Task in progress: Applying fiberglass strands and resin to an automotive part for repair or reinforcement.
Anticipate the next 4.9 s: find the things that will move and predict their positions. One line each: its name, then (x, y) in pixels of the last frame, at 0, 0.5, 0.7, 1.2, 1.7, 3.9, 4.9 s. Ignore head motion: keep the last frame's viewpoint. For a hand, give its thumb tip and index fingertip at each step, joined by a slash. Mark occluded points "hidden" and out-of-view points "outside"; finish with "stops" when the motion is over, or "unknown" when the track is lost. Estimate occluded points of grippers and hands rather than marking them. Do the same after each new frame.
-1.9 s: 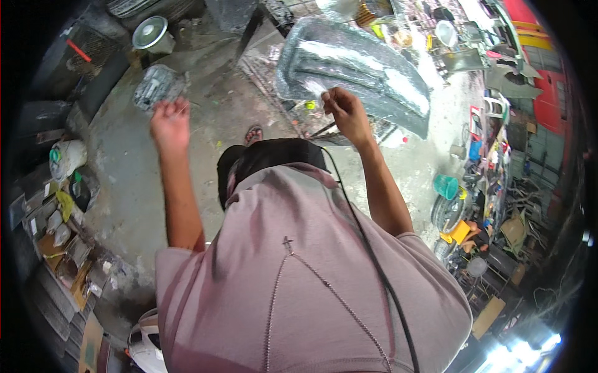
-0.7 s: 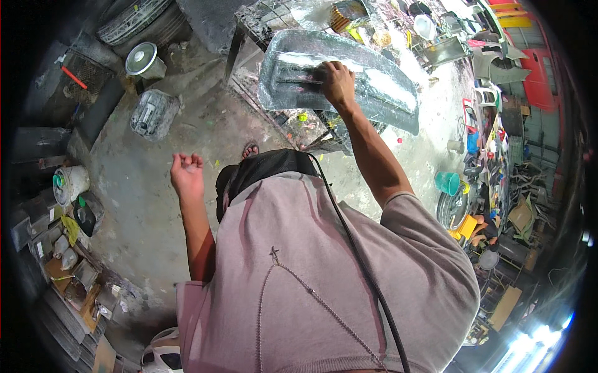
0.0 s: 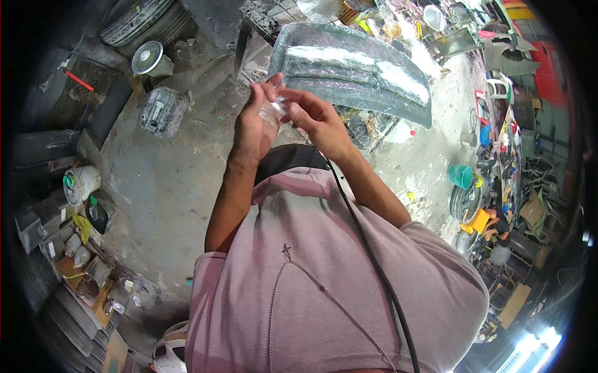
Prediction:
small white fiberglass tuft: (274, 110) (326, 101) (343, 99) (348, 96) (345, 60) hidden hidden
left hand: (248, 85)/(269, 97) (310, 86)/(317, 87) (336, 94)/(332, 86) (348, 96)/(336, 88) (322, 71)/(307, 64) (282, 248)/(276, 251) (385, 154)/(378, 140)
right hand: (291, 106)/(282, 96) (336, 108)/(335, 107) (351, 109)/(349, 102) (356, 100)/(355, 87) (345, 58)/(352, 50) (439, 202)/(437, 204) (428, 130)/(426, 127)

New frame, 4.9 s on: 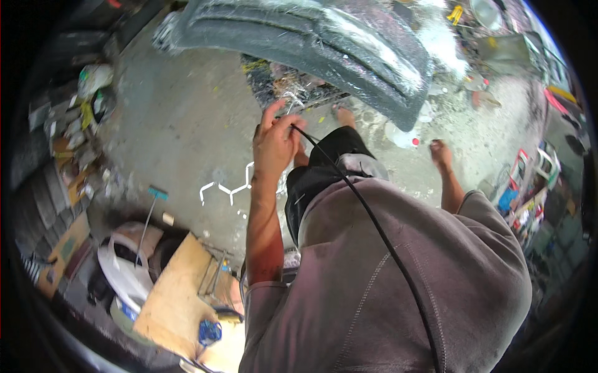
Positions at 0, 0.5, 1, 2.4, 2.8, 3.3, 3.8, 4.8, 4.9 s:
fluffy white fiberglass bundle: (441, 48) (441, 48) (441, 48) (465, 40) (502, 58) (476, 55) (468, 45) (481, 77) (477, 74)
left hand: (302, 129)/(292, 107) (274, 181)/(278, 161) (225, 167)/(225, 162) (461, 16)/(460, 13) outside (483, 50)/(465, 33) (450, 18)/(454, 20) (478, 58)/(484, 63) (468, 53)/(476, 56)
right hand: (432, 145)/(433, 142) (418, 217)/(419, 213) (458, 85)/(466, 81) (481, 31)/(483, 27) (517, 56)/(511, 49) (484, 56)/(477, 45) (487, 60)/(489, 68) (486, 83)/(480, 90) (486, 87)/(482, 93)

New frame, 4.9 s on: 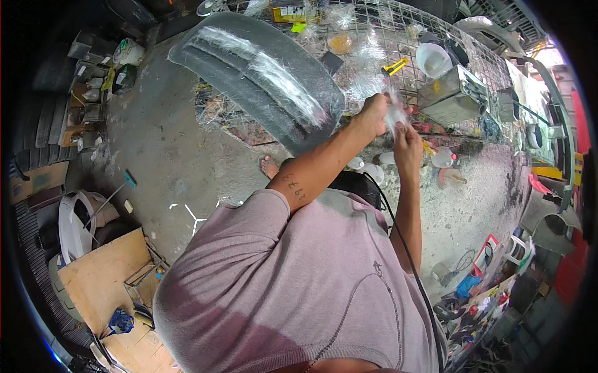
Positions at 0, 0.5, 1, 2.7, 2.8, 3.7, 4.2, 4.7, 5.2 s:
fluffy white fiberglass bundle: (395, 114) (433, 92) (368, 102) (383, 84) (387, 86) (405, 110) (386, 76) (381, 97) (390, 109)
left hand: (390, 95)/(401, 99) (388, 74)/(406, 85) (378, 79)/(392, 85) (360, 51)/(369, 55) (367, 52)/(378, 58) (405, 89)/(409, 89) (368, 58)/(396, 71) (386, 79)/(399, 84) (381, 83)/(387, 85)
right hand: (399, 123)/(398, 132) (432, 99)/(436, 96) (385, 107)/(379, 110) (420, 127)/(415, 135) (432, 126)/(422, 132) (412, 122)/(403, 129) (406, 94)/(402, 99) (387, 109)/(380, 122) (403, 125)/(396, 132)

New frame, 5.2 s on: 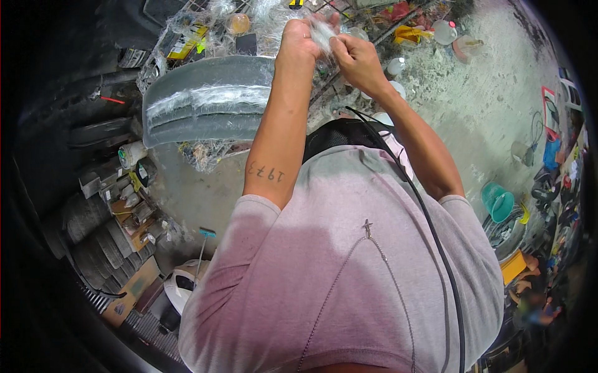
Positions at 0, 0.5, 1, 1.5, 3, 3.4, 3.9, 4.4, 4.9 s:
fluffy white fiberglass bundle: (321, 35) (311, 17) (293, 26) (289, 29) (260, 35) (301, 22) (306, 31) (297, 29) (282, 54)
left hand: (300, 20)/(306, 17) (282, 0)/(310, 1) (248, 10)/(273, 8) (267, 15)/(282, 12) (247, 28)/(252, 20) (273, 9)/(301, 3) (294, 8)/(307, 8) (263, 11)/(285, 9) (263, 40)/(278, 34)
right hand: (331, 44)/(335, 55) (319, 18)/(322, 27) (325, 24)/(326, 41) (304, 32)/(312, 38) (318, 47)/(322, 56) (307, 24)/(319, 29) (316, 32)/(323, 38) (335, 34)/(336, 46) (298, 52)/(309, 59)

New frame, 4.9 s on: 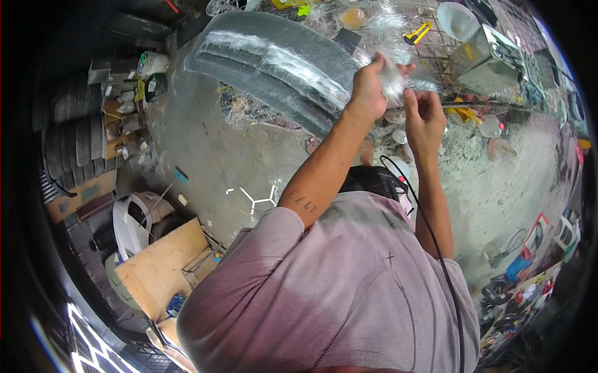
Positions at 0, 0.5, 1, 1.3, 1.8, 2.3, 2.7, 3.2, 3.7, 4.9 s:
fluffy white fiberglass bundle: (391, 79) (326, 82) (250, 101) (257, 91) (208, 88) (218, 66) (216, 73) (193, 69) (198, 72) (194, 65)
left hand: (383, 55)/(397, 60) (300, 60)/(308, 58) (225, 88)/(250, 80) (252, 73)/(255, 74) (196, 76)/(217, 72) (210, 54)/(216, 53) (216, 59)/(214, 63) (196, 55)/(208, 51) (193, 59)/(199, 58) (197, 60)/(202, 61)
right hand: (409, 91)/(408, 100) (330, 105)/(338, 112) (268, 107)/(279, 122) (252, 99)/(260, 101) (238, 72)/(247, 83) (217, 75)/(230, 71) (210, 79)/(216, 85) (183, 67)/(190, 74) (201, 79)/(209, 81) (202, 79)/(208, 86)

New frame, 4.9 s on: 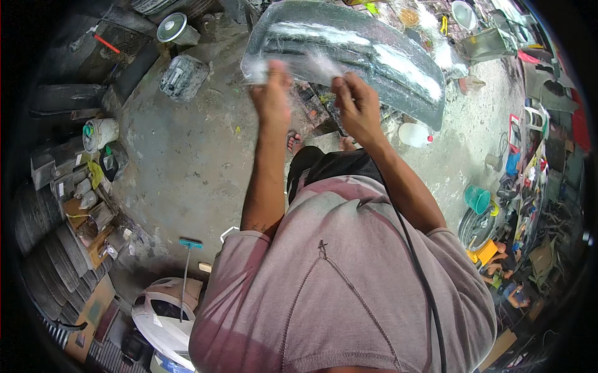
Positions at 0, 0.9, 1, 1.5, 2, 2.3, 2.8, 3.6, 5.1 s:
fluffy white fiberglass bundle: (262, 72) (233, 73) (256, 74) (303, 70) (321, 74) (242, 91) (197, 165) (212, 164) (290, 93)
thin wisp of fiberglass strands: hidden (344, 85) (352, 80) (346, 82) (356, 71) (368, 65) (350, 45) (339, 40) hidden
left hand: (272, 62)/(275, 65) (236, 62)/(240, 64) (258, 56)/(268, 59) (331, 69)/(328, 66) (348, 79)/(343, 74) (255, 76)/(252, 73) (194, 152)/(196, 150) (214, 149)/(213, 147) (292, 91)/(302, 76)
right hand: (336, 82)/(337, 92) (355, 97)/(353, 111) (365, 96)/(362, 108) (364, 91)/(363, 79) (367, 80)/(362, 81) (380, 72)/(376, 74) (356, 46)/(356, 48) (348, 41)/(351, 38) (309, 92)/(299, 64)

